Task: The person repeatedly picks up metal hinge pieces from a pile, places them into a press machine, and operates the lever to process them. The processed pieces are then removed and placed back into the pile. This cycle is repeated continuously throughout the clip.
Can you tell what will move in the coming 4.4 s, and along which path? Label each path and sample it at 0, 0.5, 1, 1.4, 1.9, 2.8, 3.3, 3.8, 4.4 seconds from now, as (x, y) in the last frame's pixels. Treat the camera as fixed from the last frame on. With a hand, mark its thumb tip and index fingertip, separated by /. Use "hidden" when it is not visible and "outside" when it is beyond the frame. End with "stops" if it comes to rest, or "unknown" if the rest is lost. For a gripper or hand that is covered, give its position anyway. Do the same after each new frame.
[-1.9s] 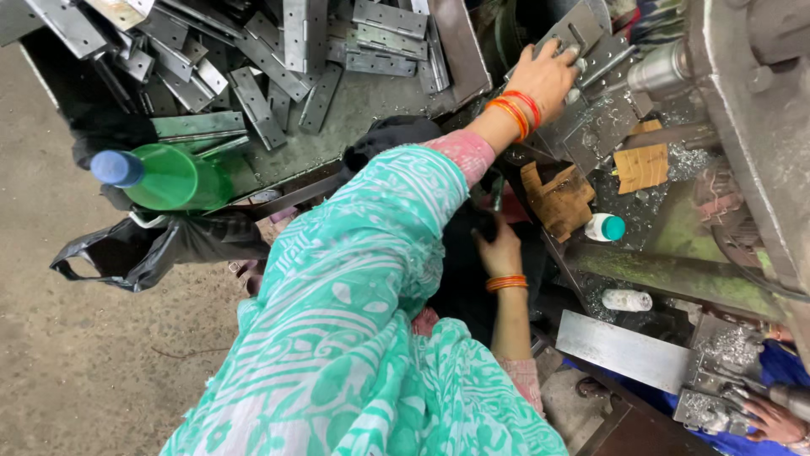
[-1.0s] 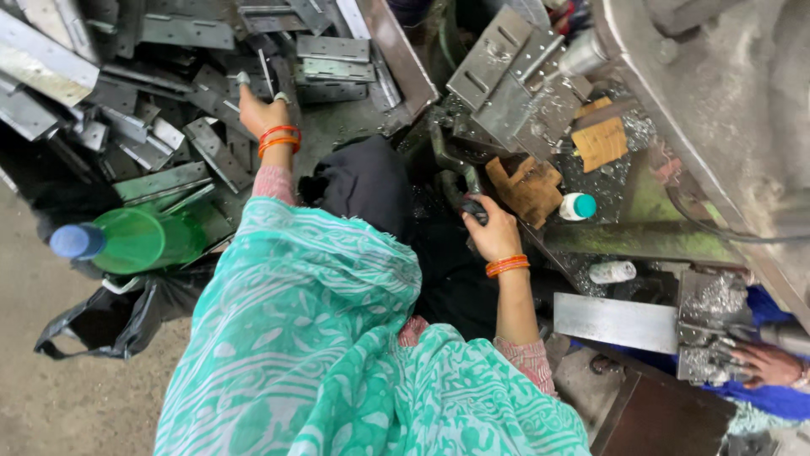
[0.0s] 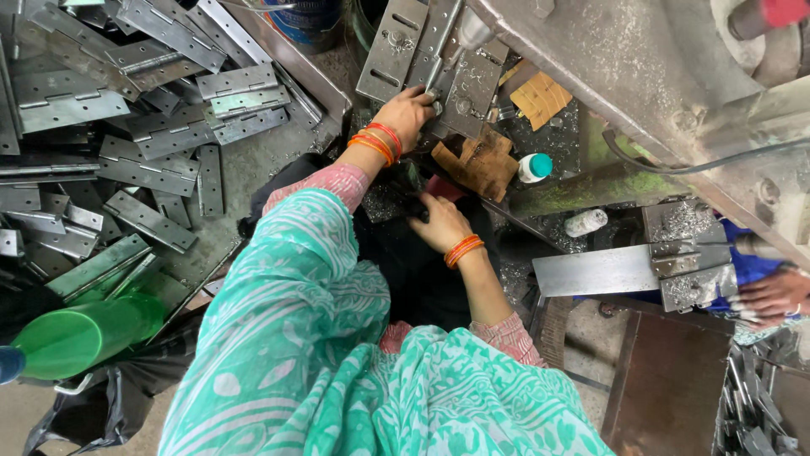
metal lever with black handle: (415, 208) (412, 220) (415, 218) (415, 222) (406, 229) (407, 228) (407, 229) (417, 204) (423, 203)
steel hinge: (432, 81) (433, 76) (434, 77) (438, 76) (432, 69) (439, 54) (446, 42) (431, 56) (431, 96)
left hand: (415, 129)/(434, 109) (416, 136)/(434, 106) (415, 134)/(431, 116) (424, 118)/(419, 105) (416, 107)/(417, 99) (430, 99)/(422, 88) (429, 83)/(425, 80) (421, 99)/(417, 89) (424, 120)/(416, 113)
right hand: (412, 222)/(421, 195) (406, 233)/(408, 211) (411, 233)/(415, 205) (409, 234)/(415, 206) (396, 242)/(398, 219) (402, 238)/(404, 215) (403, 240)/(403, 218) (414, 217)/(420, 194) (412, 203)/(424, 181)

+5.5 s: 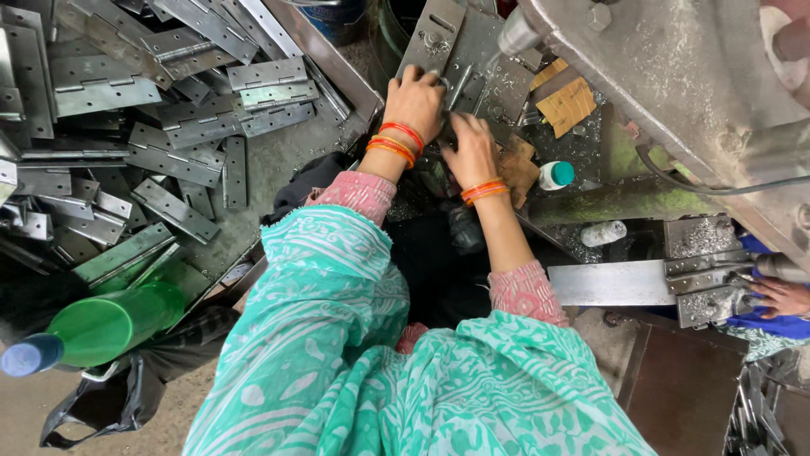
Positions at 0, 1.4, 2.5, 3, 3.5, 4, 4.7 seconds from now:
metal lever with black handle: (462, 223) (434, 217) (429, 226) (434, 202) (434, 202) (436, 200) (444, 202)
steel hinge: (457, 96) (464, 65) (481, 33) (474, 25) stops
steel hinge: (234, 172) (234, 172) (234, 172) (234, 172) (217, 155) (248, 175) (431, 91)
left hand: (435, 113)/(439, 97) (446, 100)/(443, 95) (465, 83)/(457, 76) (291, 106)/(286, 90) (224, 178)/(217, 162) (236, 195)/(214, 175) (405, 80)/(399, 38)
right hand: (444, 142)/(450, 112) (430, 229)/(437, 202) (418, 241)/(437, 221) (428, 207)/(442, 183) (425, 206)/(439, 181) (427, 204)/(440, 179) (435, 212)/(447, 177)

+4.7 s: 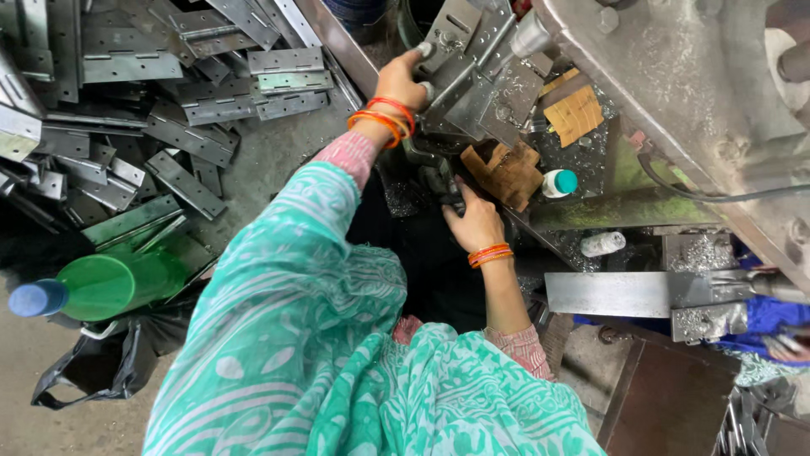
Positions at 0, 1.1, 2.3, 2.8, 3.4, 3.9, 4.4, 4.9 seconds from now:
metal lever with black handle: (453, 199) (440, 223) (429, 233) (442, 211) (445, 209) (427, 231) (445, 205) (446, 205)
steel hinge: (448, 96) (468, 93) (483, 70) (491, 51) (485, 56) (494, 53) (467, 89) (471, 100)
left hand: (424, 84)/(422, 44) (445, 125)/(445, 116) (462, 105)/(457, 101) (471, 86)/(467, 81) (466, 92)/(466, 84) (467, 89)/(467, 79) (449, 136)/(443, 132) (462, 117)/(463, 108)
right hand: (444, 209)/(457, 177) (431, 232)/(455, 205) (417, 241)/(440, 203) (436, 227)/(454, 191) (439, 224)/(458, 190) (417, 242)/(443, 203) (436, 217)/(455, 184) (436, 212)/(455, 182)

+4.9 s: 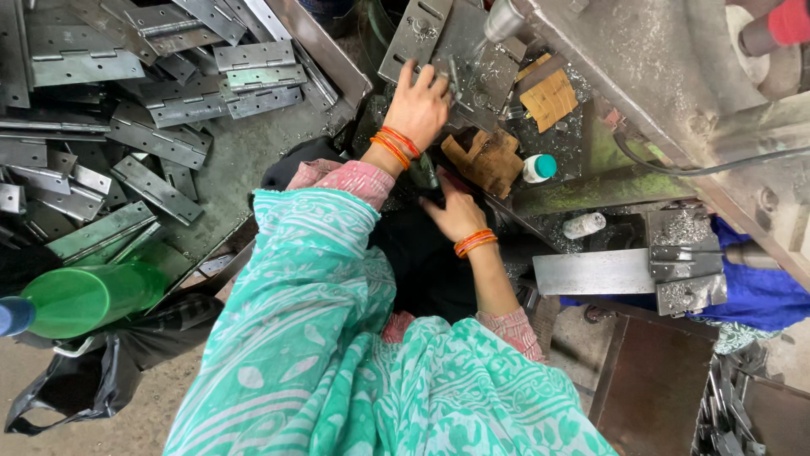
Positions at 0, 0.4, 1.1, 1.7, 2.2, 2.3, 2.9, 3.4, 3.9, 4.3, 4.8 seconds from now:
metal lever with black handle: (433, 195) (452, 213) (452, 213) (420, 220) (424, 219) (424, 218) (421, 219) (435, 200) (430, 211) (424, 219) (437, 198)
steel hinge: (452, 86) (459, 98) (450, 86) (454, 71) (457, 58) (456, 59) (456, 56) (460, 52) (465, 47) stops
left hand: (444, 104)/(444, 95) (433, 76)/(436, 63) (435, 134)/(431, 100) (428, 111)/(434, 98) (441, 92)/(439, 89) (442, 94)/(438, 90) (441, 95)/(439, 89) (443, 91)/(441, 87) (446, 88)/(445, 83) (442, 91)/(443, 84) (457, 90)/(448, 77)
right hand: (422, 202)/(440, 171) (477, 133)/(488, 118) (444, 144)/(451, 117) (410, 234)/(432, 198) (415, 227)/(436, 188) (414, 229)/(432, 192) (412, 229)/(434, 188) (427, 208)/(441, 175) (420, 221)/(438, 181) (414, 227)/(435, 186) (432, 211)/(443, 173)

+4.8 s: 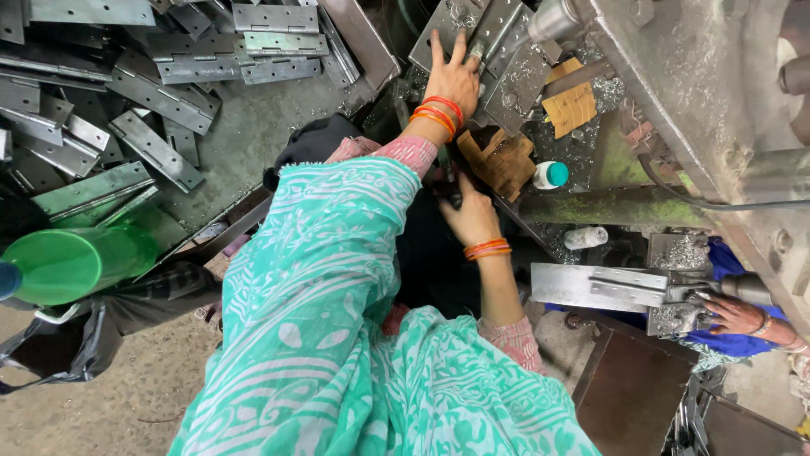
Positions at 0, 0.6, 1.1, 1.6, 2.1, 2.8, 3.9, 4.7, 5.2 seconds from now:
metal lever with black handle: (449, 194) (424, 216) (443, 186) (441, 181) (442, 185) (445, 183) (424, 209) (423, 215) (449, 198)
steel hinge: (499, 38) (505, 26) (496, 15) (496, 15) (496, 15) (496, 15) (496, 15) hidden hidden
steel hinge: (282, 70) (282, 70) (275, 86) (268, 101) (274, 112) (453, 61) (482, 55) (488, 41) (500, 34)
shiny greenish steel hinge: (285, 43) (285, 43) (282, 49) (292, 82) (297, 112) stops
left hand: (482, 84)/(474, 69) (485, 74)/(480, 49) (289, 74)/(282, 57) (279, 99)/(280, 84) (278, 129)/(260, 99) (440, 100)/(449, 72) (463, 102)/(463, 92) (471, 80)/(467, 73) (479, 74)/(477, 71)
right hand: (442, 207)/(458, 169) (415, 224)/(442, 187) (432, 192)/(449, 165) (432, 190)/(449, 161) (433, 194)/(448, 163) (438, 193)/(452, 163) (413, 217)/(440, 179) (410, 225)/(438, 187) (438, 213)/(458, 177)

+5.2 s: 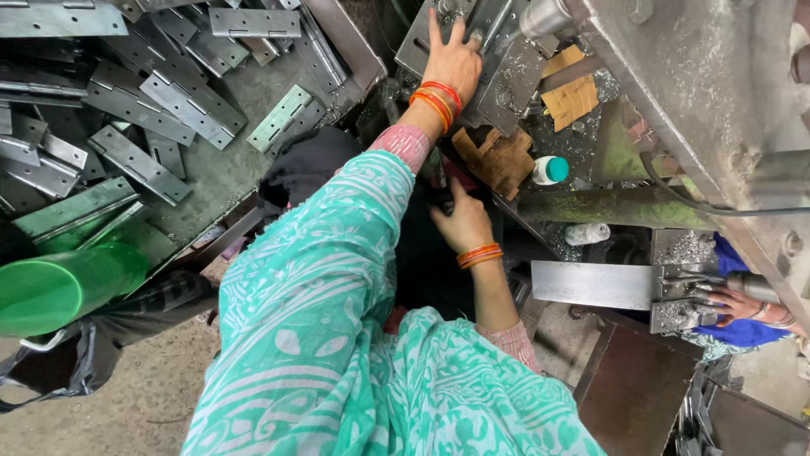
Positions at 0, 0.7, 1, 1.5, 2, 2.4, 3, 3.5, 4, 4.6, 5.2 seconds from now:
metal lever with black handle: (443, 199) (444, 198) (418, 217) (442, 192) (448, 188) (462, 212) (462, 212) (440, 202) (445, 198) (442, 197) (438, 199)
steel hinge: (492, 28) (493, 24) (496, 23) (480, 36) (477, 60) (490, 56) (470, 76) (471, 56) (478, 49) (481, 42) (482, 38)
left hand: (472, 68)/(470, 65) (475, 57)/(469, 49) (475, 55)/(469, 47) (458, 83)/(450, 77) (456, 101)/(450, 93) (470, 74)/(474, 55) (449, 83)/(454, 59) (446, 95)/(451, 79) (456, 86)/(456, 74) (462, 84)/(458, 76) (467, 84)/(463, 78)
right hand: (432, 213)/(451, 176) (435, 207)/(453, 172) (397, 227)/(426, 189) (433, 202)/(452, 164) (436, 194)/(455, 162) (484, 150)/(500, 128) (466, 126)/(473, 107) (429, 215)/(446, 177) (434, 206)/(452, 170) (431, 204)/(454, 174) (428, 206)/(449, 177)

